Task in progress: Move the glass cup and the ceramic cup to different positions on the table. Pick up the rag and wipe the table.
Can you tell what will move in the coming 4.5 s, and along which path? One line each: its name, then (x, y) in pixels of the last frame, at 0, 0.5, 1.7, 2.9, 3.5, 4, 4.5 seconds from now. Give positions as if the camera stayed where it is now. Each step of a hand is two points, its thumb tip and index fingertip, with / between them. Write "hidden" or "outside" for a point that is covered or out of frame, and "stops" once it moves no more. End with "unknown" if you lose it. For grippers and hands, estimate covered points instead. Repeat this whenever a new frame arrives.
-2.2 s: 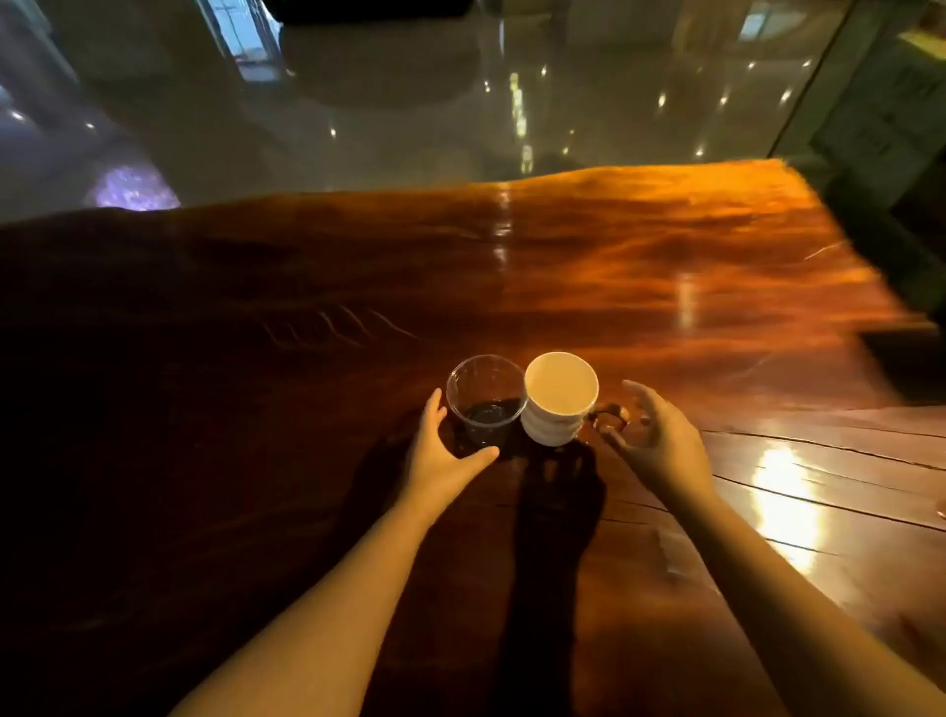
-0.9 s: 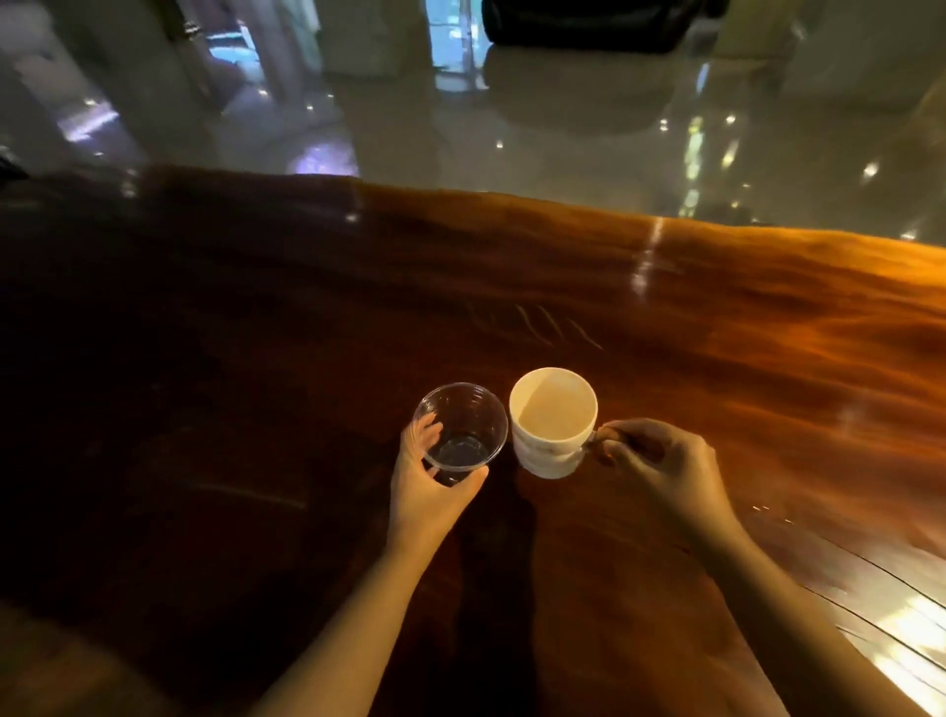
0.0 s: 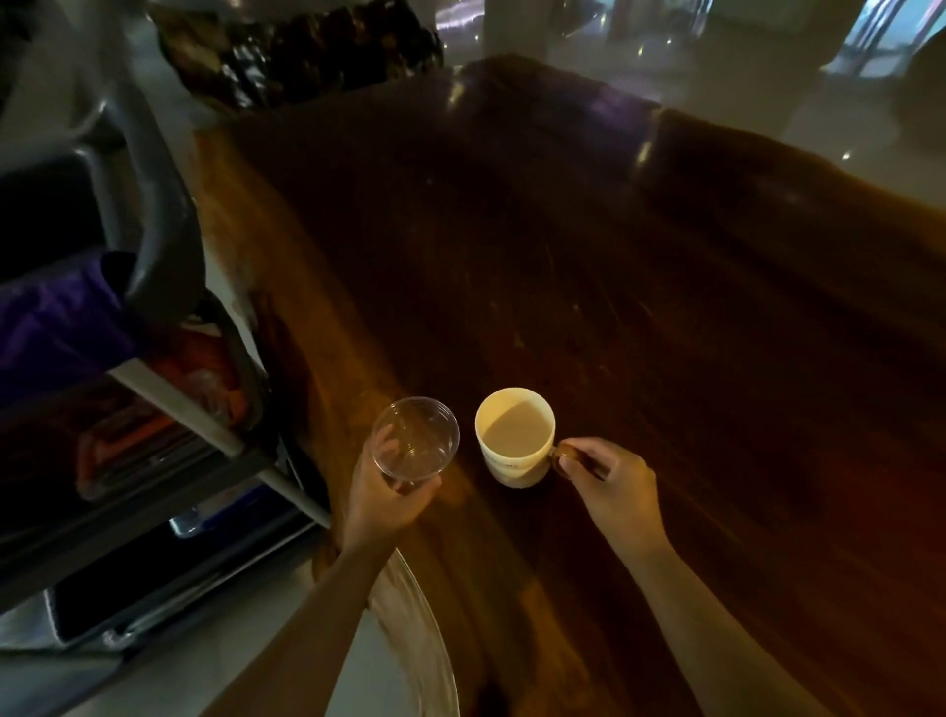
purple rag: (62, 328) (62, 328) (46, 333) outside outside outside outside
left hand: (440, 483)/(394, 423) (423, 504)/(350, 429) (38, 335)/(15, 290) outside outside outside outside
right hand: (561, 459)/(558, 439) (573, 452)/(588, 414) (56, 326)/(23, 281) outside outside outside outside

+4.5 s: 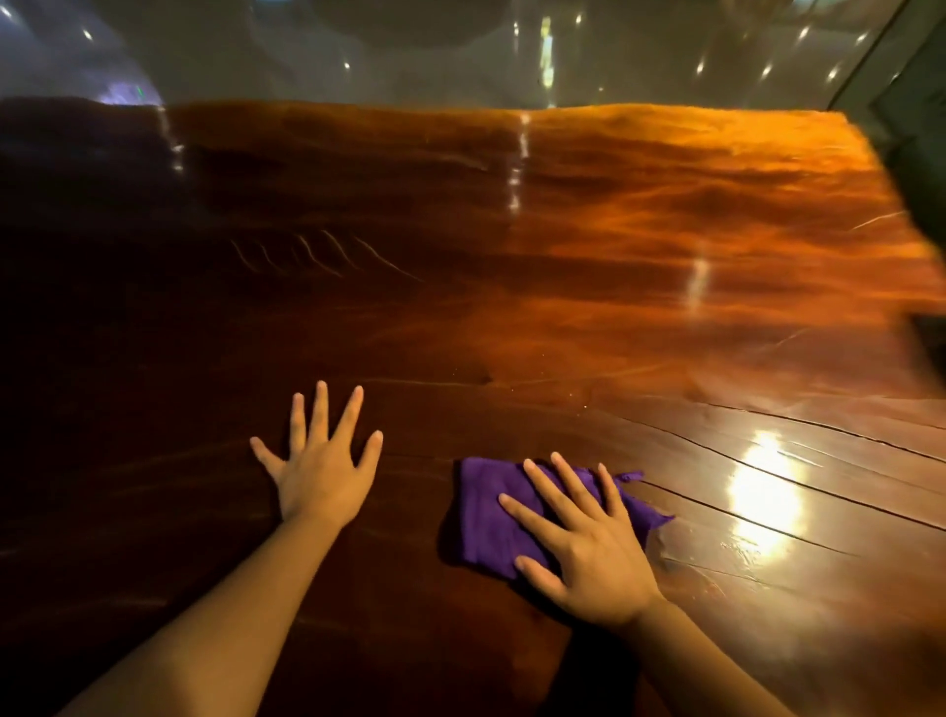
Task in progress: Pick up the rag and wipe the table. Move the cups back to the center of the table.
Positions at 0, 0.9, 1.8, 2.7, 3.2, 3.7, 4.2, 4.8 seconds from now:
purple rag: (540, 514) (567, 287) (470, 488) (85, 479) hidden hidden hidden hidden
left hand: (376, 430)/(351, 387) (381, 436)/(358, 391) (453, 530)/(464, 460) outside unknown
right hand: (513, 554)/(503, 490) (525, 277)/(543, 257) (471, 530)/(475, 467) (66, 554)/(3, 490) unknown

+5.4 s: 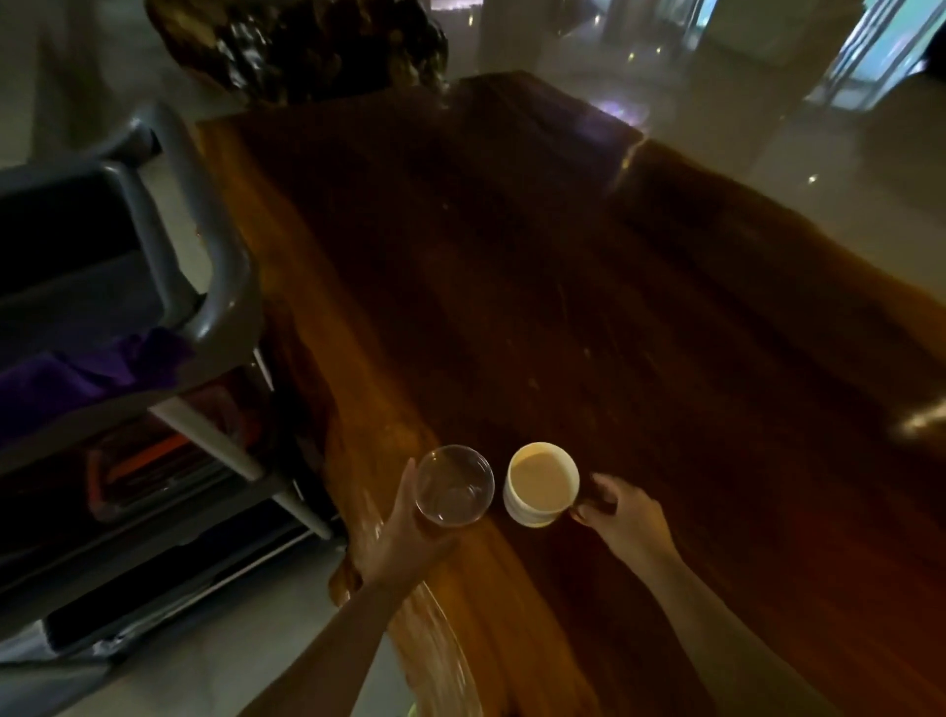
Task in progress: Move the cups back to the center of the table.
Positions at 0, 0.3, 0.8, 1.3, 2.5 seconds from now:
clear glass cup: (452, 489) (463, 479) (637, 509) outside outside
white ceramic cup with brown handle: (541, 483) (546, 480) (736, 506) outside outside
left hand: (468, 533)/(420, 457) (482, 517)/(450, 459) (647, 561)/(611, 474) outside outside
right hand: (577, 507)/(592, 471) (587, 499)/(587, 487) (792, 544)/(785, 531) outside outside

